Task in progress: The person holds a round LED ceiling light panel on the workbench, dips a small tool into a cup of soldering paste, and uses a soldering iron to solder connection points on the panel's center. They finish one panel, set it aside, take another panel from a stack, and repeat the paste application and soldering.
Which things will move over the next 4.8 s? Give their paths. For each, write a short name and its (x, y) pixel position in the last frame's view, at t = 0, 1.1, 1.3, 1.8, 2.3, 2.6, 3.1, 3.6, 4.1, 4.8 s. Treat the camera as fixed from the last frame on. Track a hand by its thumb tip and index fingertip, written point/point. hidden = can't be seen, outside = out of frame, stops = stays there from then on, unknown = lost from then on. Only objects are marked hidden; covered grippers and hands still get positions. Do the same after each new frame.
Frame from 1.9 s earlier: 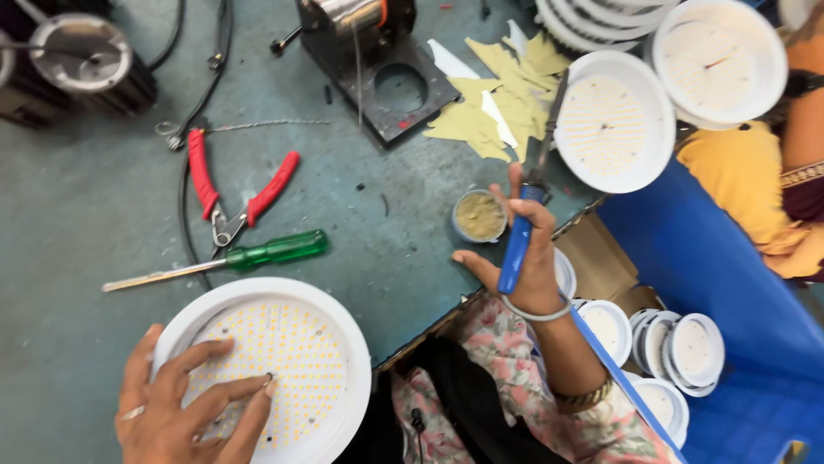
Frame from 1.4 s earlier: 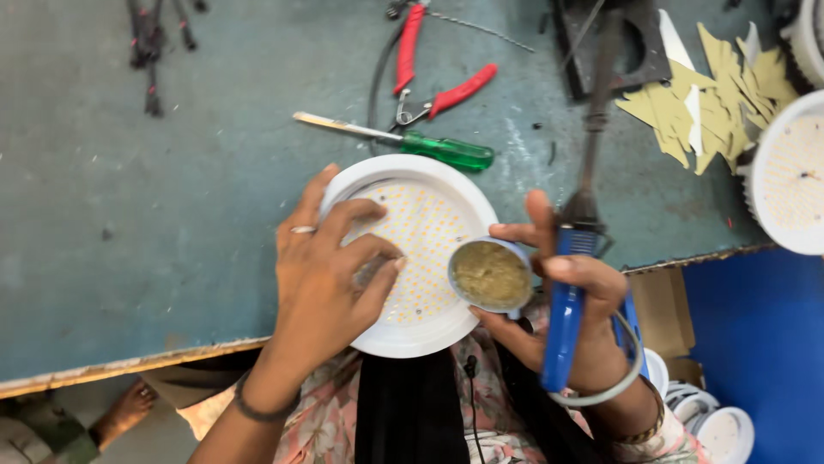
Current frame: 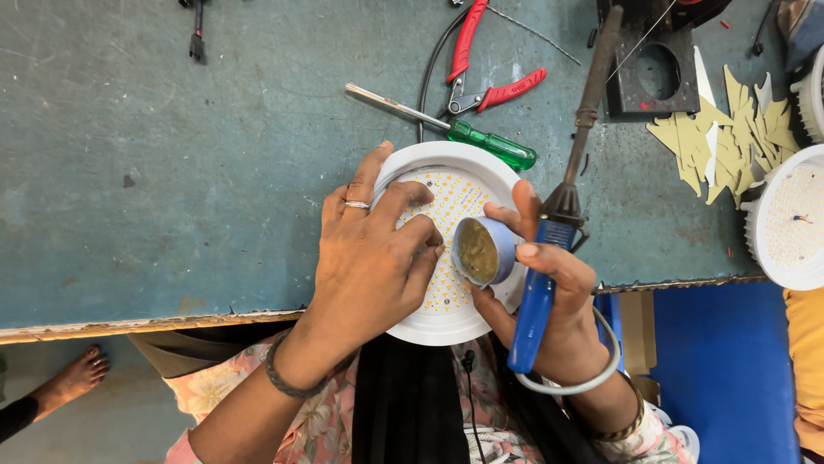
blue-handled soldering iron: (559, 219) (548, 228) (548, 232) (731, 253) (730, 286) (710, 268) (705, 286) (623, 333) (597, 326) (577, 333)
small blue cup of soldering paste: (484, 250) (473, 260) (476, 265) (606, 252) (663, 250) (655, 239) (669, 236) stops
left hand: (435, 250)/(427, 240) (432, 247)/(426, 238) (432, 251)/(427, 239) (436, 254)/(430, 252) (438, 257)/(435, 256) (438, 257)/(432, 256) (436, 260)/(430, 258) (430, 262)/(423, 258) (427, 262)/(419, 257) (425, 267)/(418, 258)
right hand: (467, 285)/(523, 254) (458, 291)/(516, 262) (461, 296)/(515, 267) (567, 276)/(687, 264) (622, 269)/(736, 268) (611, 259)/(704, 258) (677, 311)/(713, 295) (598, 320)/(600, 303) (558, 306)/(557, 293) (541, 316)/(542, 301)

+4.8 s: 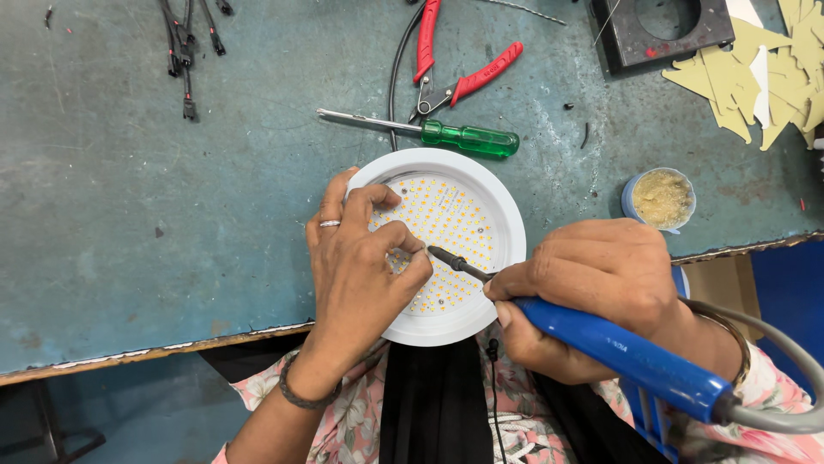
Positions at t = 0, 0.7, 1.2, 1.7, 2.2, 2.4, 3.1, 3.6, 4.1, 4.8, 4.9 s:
blue-handled soldering iron: (547, 316) (734, 229) (658, 108) (629, 96) (625, 96) (728, 108) (584, 283) (602, 290) (565, 191) (527, 232) (519, 241)
left hand: (419, 262)/(411, 255) (415, 258)/(403, 254) (414, 255)/(405, 249) (416, 251)/(406, 248) (415, 252)/(408, 249) (418, 252)/(408, 247) (420, 254)/(414, 253) (420, 260)/(414, 255) (416, 262)/(407, 259) (420, 276)/(414, 258) (421, 281)/(417, 260)
right hand: (511, 302)/(506, 286) (692, 213)/(694, 191) (653, 88)/(646, 92) (619, 74)/(612, 77) (626, 74)/(618, 78) (731, 83)/(713, 90) (546, 273)/(550, 258) (557, 276)/(560, 259) (564, 268)/(560, 198) (502, 284)/(522, 252) (500, 296)/(518, 264)

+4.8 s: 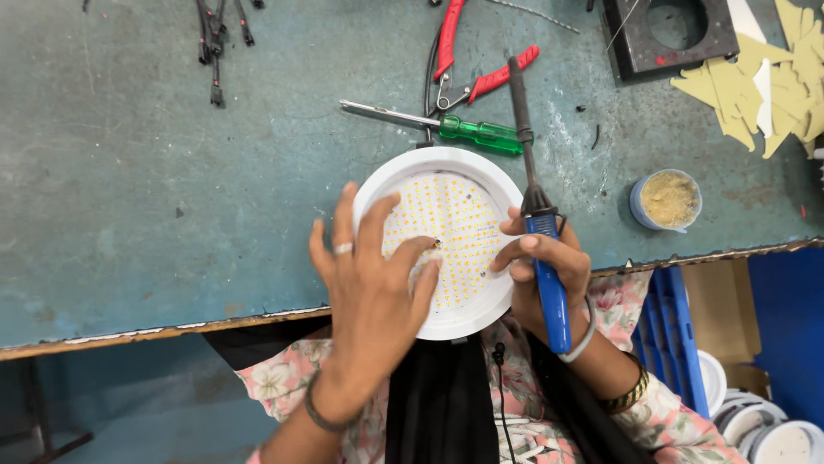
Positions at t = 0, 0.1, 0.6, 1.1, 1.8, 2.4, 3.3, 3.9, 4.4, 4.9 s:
blue-handled soldering iron: (539, 222) (531, 230) (542, 167) (476, 216) (474, 232) (578, 244) (755, 182) (465, 145) (434, 154) (415, 165)
small blue cup of soldering paste: (667, 201) (667, 201) (667, 201) (667, 201) (667, 201) (667, 201) (664, 191) (397, 212) (365, 214) (341, 220)
round white LED light panel: (439, 242) (437, 243) (433, 236) (385, 219) (394, 221) (396, 229) (388, 230) (380, 223) stops
left hand: (435, 262)/(429, 244) (434, 268)/(432, 247) (402, 236)/(397, 207) (351, 205)/(357, 186) (384, 244)/(389, 231) (389, 240)/(385, 235) (371, 248)/(376, 232) (373, 233)/(373, 222) (378, 226)/(370, 216) (375, 224)/(369, 213)
right hand: (514, 271)/(534, 240) (511, 283)/(530, 252) (521, 235)/(532, 201) (458, 276)/(467, 249) (459, 289)/(469, 264) (536, 287)/(553, 263) (624, 216)/(733, 187) (427, 247)/(442, 185) (412, 246)/(402, 198) (402, 248)/(386, 204)

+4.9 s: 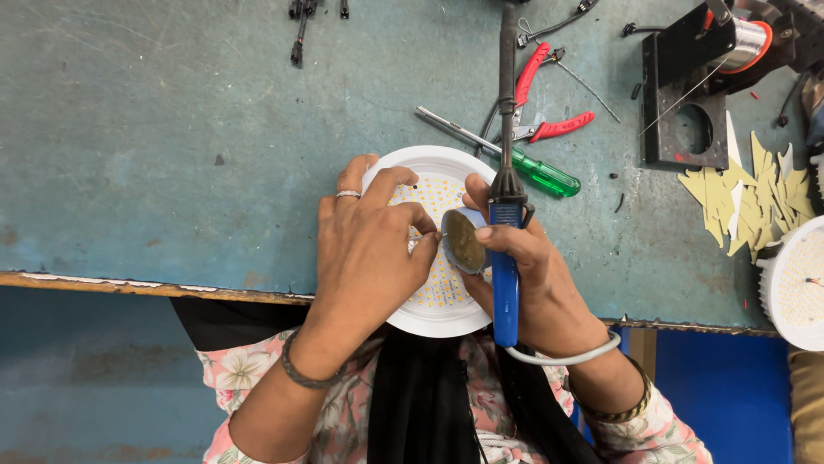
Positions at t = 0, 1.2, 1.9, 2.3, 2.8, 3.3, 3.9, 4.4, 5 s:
blue-handled soldering iron: (506, 204) (739, 255) (694, 262) (692, 261) (694, 261) (697, 287) (612, 279) (597, 273) (591, 278)
small blue cup of soldering paste: (465, 241) (688, 246) (681, 246) (689, 248) (701, 251) stops
left hand: (427, 242)/(424, 229) (436, 245)/(426, 241) (437, 245)/(423, 244) (433, 250)/(422, 245) (430, 254)/(419, 252) (430, 259)/(420, 254) stops
right hand: (455, 271)/(485, 234) (615, 274)/(734, 271) (597, 272)/(688, 259) (596, 274)/(687, 261) (595, 277)/(686, 264) (628, 300)/(686, 290) (590, 269)/(583, 254) (565, 263)/(559, 253) (562, 268)/(557, 260)

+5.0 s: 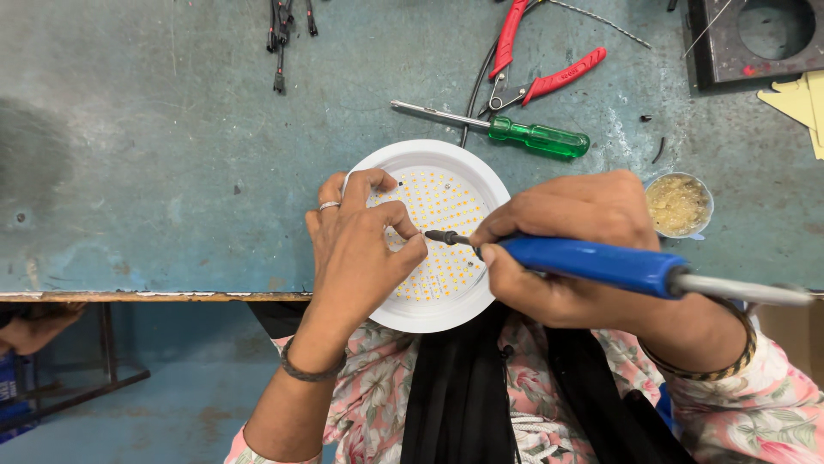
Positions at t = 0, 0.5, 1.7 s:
blue-handled soldering iron: (534, 253) (592, 242) (553, 238)
right hand: (495, 244)/(492, 236) (538, 230)/(536, 220) (508, 230)/(506, 220)

